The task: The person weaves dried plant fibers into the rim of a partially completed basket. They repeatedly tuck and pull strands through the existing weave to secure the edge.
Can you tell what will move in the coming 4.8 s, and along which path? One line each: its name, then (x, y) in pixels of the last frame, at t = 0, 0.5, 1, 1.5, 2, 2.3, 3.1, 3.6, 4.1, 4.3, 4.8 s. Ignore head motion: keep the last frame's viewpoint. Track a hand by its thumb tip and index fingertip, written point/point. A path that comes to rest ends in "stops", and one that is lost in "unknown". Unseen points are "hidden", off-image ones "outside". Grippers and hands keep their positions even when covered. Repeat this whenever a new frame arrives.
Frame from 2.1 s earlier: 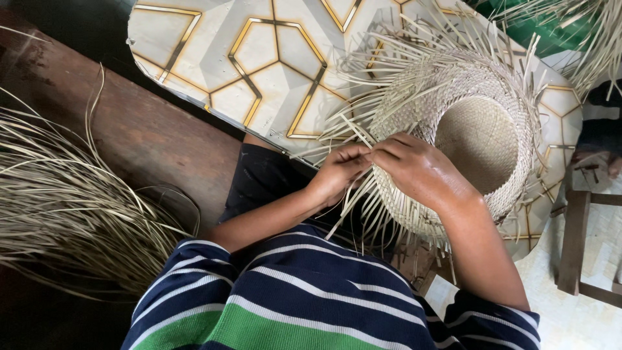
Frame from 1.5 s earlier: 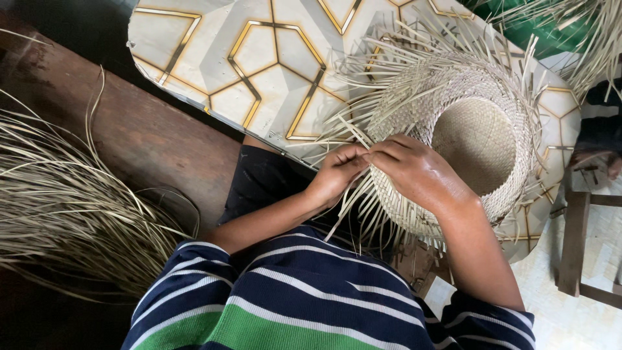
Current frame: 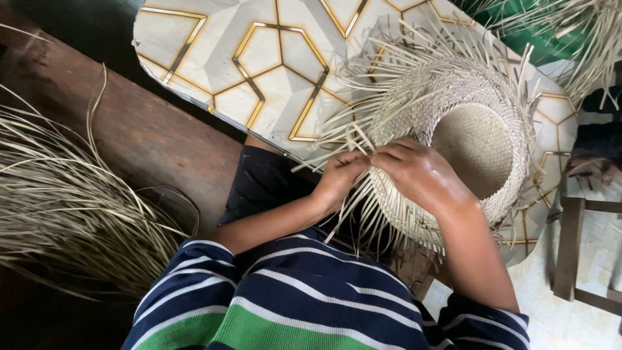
left hand: (368, 159)/(370, 162) (372, 157)/(374, 161) (378, 152)/(378, 153) (381, 156)/(378, 153) (364, 144)/(367, 164) (365, 161)/(368, 159) (367, 168)/(371, 163) (372, 164)/(376, 159) (366, 166)/(370, 166) (365, 157)/(371, 159) (365, 157)/(372, 159)
right hand: (382, 161)/(375, 166) (370, 150)/(373, 148) (379, 159)/(376, 158) (379, 148)/(375, 145) (339, 190)/(339, 192) (379, 160)/(383, 167) (370, 167)/(381, 179) (391, 138)/(392, 134) (366, 153)/(374, 155) (371, 152)/(384, 165) (373, 159)/(385, 168)

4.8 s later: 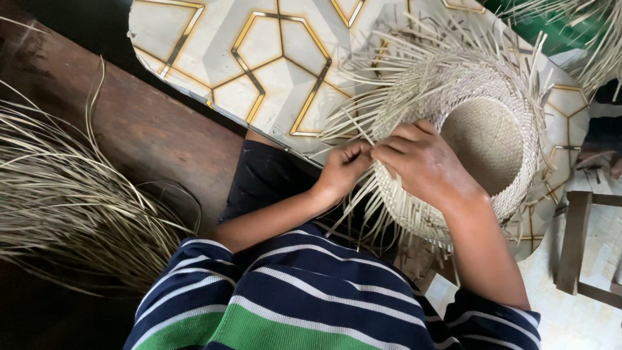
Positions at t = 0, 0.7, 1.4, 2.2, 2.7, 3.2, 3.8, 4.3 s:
partly woven straw basket: (458, 141) (458, 140) (456, 137) (456, 137) (451, 133) (450, 138) (447, 140) (439, 136)
left hand: (369, 153)/(375, 155) (372, 146)/(378, 147) (370, 146)/(369, 153) (376, 147)/(375, 140) (373, 146)/(370, 143) (360, 164)/(353, 163) (361, 161)/(359, 154) (359, 163)/(358, 156)
right hand: (376, 157)/(388, 165) (389, 160)/(392, 169) (362, 131)/(365, 139) (371, 141)/(374, 140) (371, 155)/(380, 168) (326, 205)/(328, 204) (370, 141)/(367, 135) (356, 142)/(353, 138)

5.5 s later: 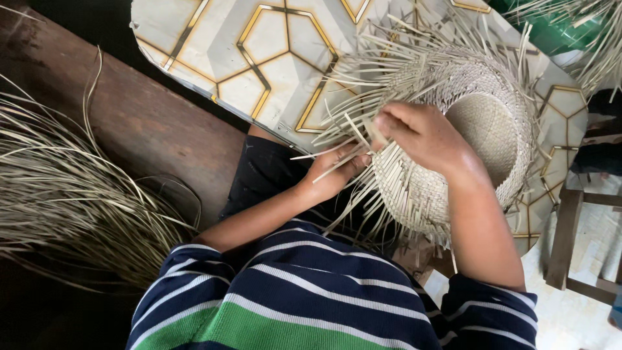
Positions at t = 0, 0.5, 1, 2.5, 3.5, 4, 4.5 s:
partly woven straw basket: (457, 139) (456, 138) (458, 137) (468, 138) (490, 140) (552, 151) (499, 127)
left hand: (374, 156)/(375, 151) (375, 159)/(375, 159) (382, 164)/(382, 158) (385, 170)/(381, 165) (431, 157)/(455, 155) (492, 120)/(543, 114) (417, 134)/(426, 128)
right hand: (378, 126)/(379, 134) (377, 171)/(382, 177) (399, 164)/(400, 165) (396, 185)/(396, 186) (455, 180)/(499, 150) (583, 147)/(579, 132) (434, 162)/(446, 141)

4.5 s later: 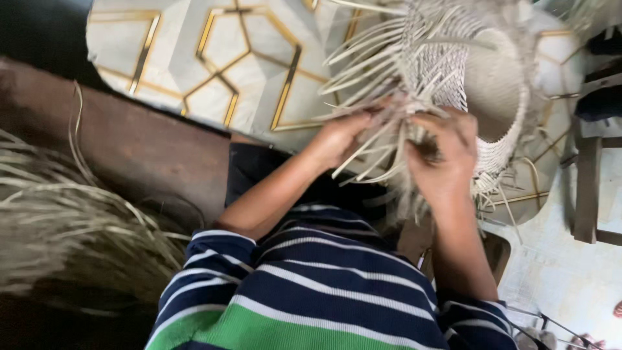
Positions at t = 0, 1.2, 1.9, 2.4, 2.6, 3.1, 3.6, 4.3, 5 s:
partly woven straw basket: (465, 92) (449, 148) (455, 148) (457, 145) stops
left hand: (385, 114)/(394, 106) (371, 141)/(369, 137) (382, 145)/(384, 135) (387, 145)/(388, 138) (389, 144)/(394, 136) (385, 165)/(388, 162) (379, 157)/(381, 160) (379, 168)/(380, 166) (386, 165)/(391, 166)
right hand: (407, 140)/(412, 117) (457, 168)/(468, 184) (382, 143)/(378, 123) (377, 131)/(377, 133) (377, 131)/(379, 130) (403, 186)/(395, 186) (395, 190)/(389, 194) (392, 175)/(395, 172) (413, 148)/(410, 151)

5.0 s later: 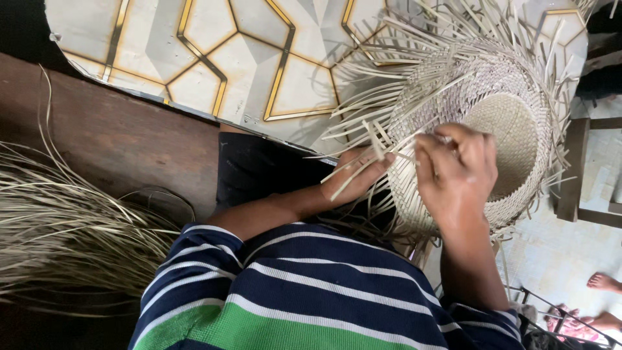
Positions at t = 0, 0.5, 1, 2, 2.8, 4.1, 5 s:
left hand: (390, 158)/(393, 159) (394, 159)/(396, 162) (391, 154)/(380, 167) (396, 166)/(388, 170) (386, 163)/(394, 163) (399, 171)/(399, 170) (389, 164)/(383, 170)
right hand: (420, 142)/(417, 146) (395, 157)/(390, 149) (409, 165)/(399, 171) (408, 163)/(398, 164) (390, 161)/(392, 166) (415, 147)/(410, 141) (407, 147)/(405, 152)

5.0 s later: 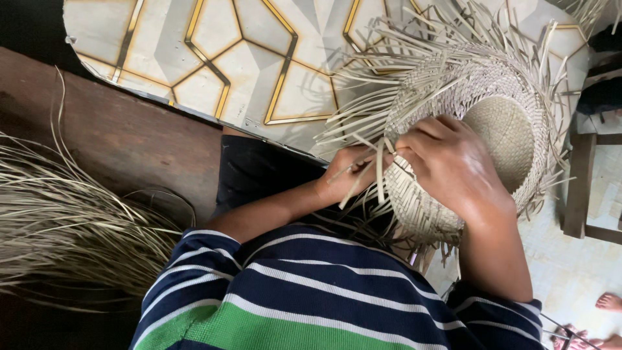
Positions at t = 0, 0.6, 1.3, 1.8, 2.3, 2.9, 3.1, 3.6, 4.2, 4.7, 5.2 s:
partly woven straw basket: (470, 142) (470, 140) (471, 141) (465, 139) (468, 145) (465, 137) (469, 138) (489, 153) (481, 140) (471, 137) (464, 134)
left hand: (387, 162)/(381, 168) (378, 160)/(386, 163) (388, 158)/(375, 166) (378, 159)/(388, 155) (381, 159)/(387, 157) (382, 165)/(384, 143) (384, 161)/(384, 146) (393, 156)/(390, 146) (395, 147)/(390, 153) (383, 150)/(387, 142) (384, 154)/(383, 142)
right hand: (403, 144)/(402, 148) (382, 146)/(389, 158) (378, 161)/(376, 164) (364, 190)/(366, 186) (396, 169)/(396, 156) (394, 173)/(388, 175) (392, 178)/(388, 182) (409, 187)/(402, 189) (426, 173)/(423, 170) (473, 172)/(475, 166) (397, 162)/(398, 158)

